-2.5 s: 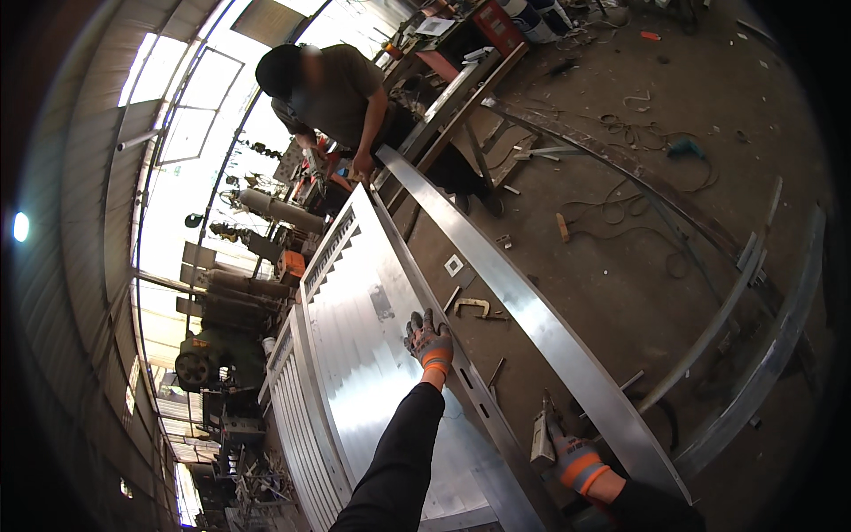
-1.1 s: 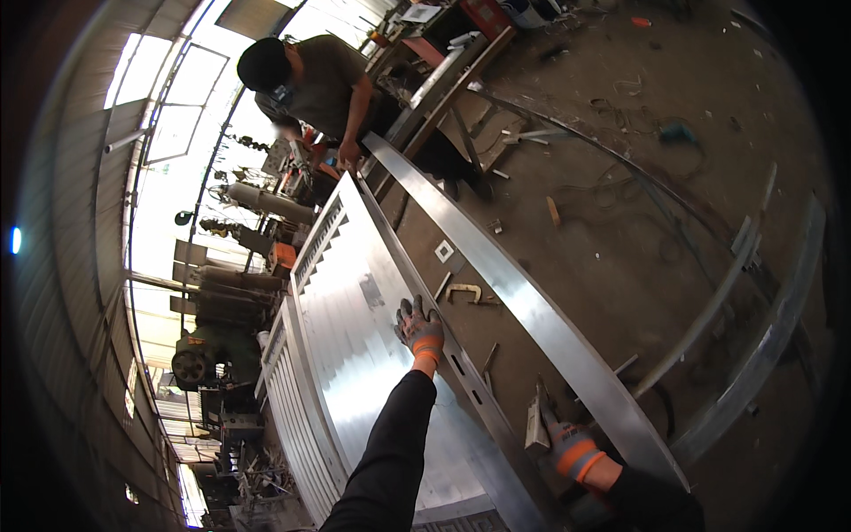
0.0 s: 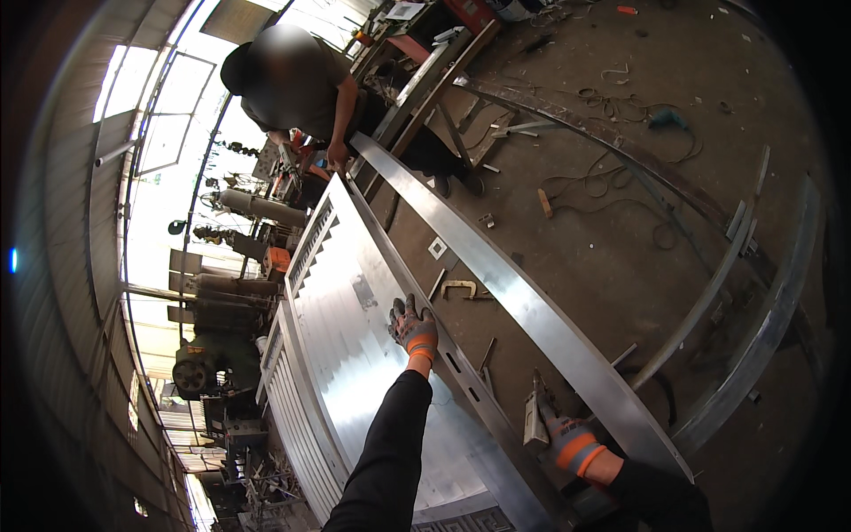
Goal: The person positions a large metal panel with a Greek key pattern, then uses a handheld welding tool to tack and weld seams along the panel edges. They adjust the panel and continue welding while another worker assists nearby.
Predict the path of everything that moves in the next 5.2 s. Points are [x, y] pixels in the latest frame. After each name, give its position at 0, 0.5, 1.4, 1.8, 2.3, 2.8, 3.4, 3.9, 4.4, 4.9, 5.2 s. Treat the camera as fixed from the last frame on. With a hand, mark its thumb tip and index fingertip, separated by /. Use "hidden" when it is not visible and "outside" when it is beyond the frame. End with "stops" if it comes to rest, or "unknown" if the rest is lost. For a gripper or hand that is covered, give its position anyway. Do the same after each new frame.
handheld laser welding gun: [535, 419] [535, 417] [532, 418] [526, 419] [522, 421] [521, 420] [527, 420] [575, 507] [569, 503] [553, 439] [554, 433]
left hand: [427, 311]/[411, 295] [426, 311]/[410, 295] [416, 303]/[403, 297] [438, 349]/[440, 343] [442, 347]/[438, 341] [440, 345]/[440, 337] [478, 431]/[461, 409] [482, 423]/[466, 402] [479, 427]/[462, 406] [480, 432]/[466, 410] [484, 435]/[471, 410]
right hand: [542, 447]/[544, 398] [542, 447]/[543, 404] [539, 443]/[539, 403] [537, 444]/[534, 396] [532, 444]/[534, 400] [530, 437]/[530, 399] [532, 446]/[537, 412] [559, 527]/[575, 485] [557, 523]/[570, 482] [541, 461]/[542, 431] [544, 456]/[541, 430]

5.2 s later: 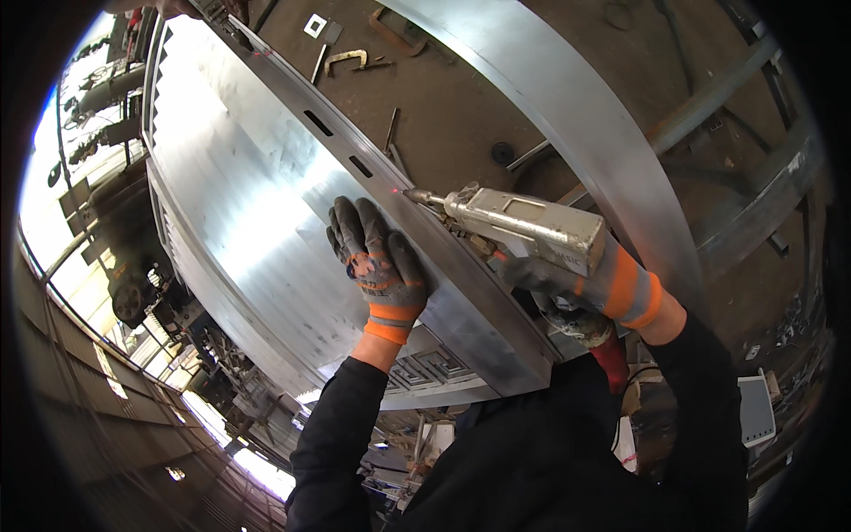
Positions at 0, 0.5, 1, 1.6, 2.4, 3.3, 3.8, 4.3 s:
right hand: [520, 276]/[499, 220] [519, 286]/[499, 226] [514, 288]/[497, 231] [535, 302]/[522, 211] [509, 297]/[498, 232] [519, 300]/[506, 244] [520, 306]/[504, 229] [506, 297]/[492, 234]

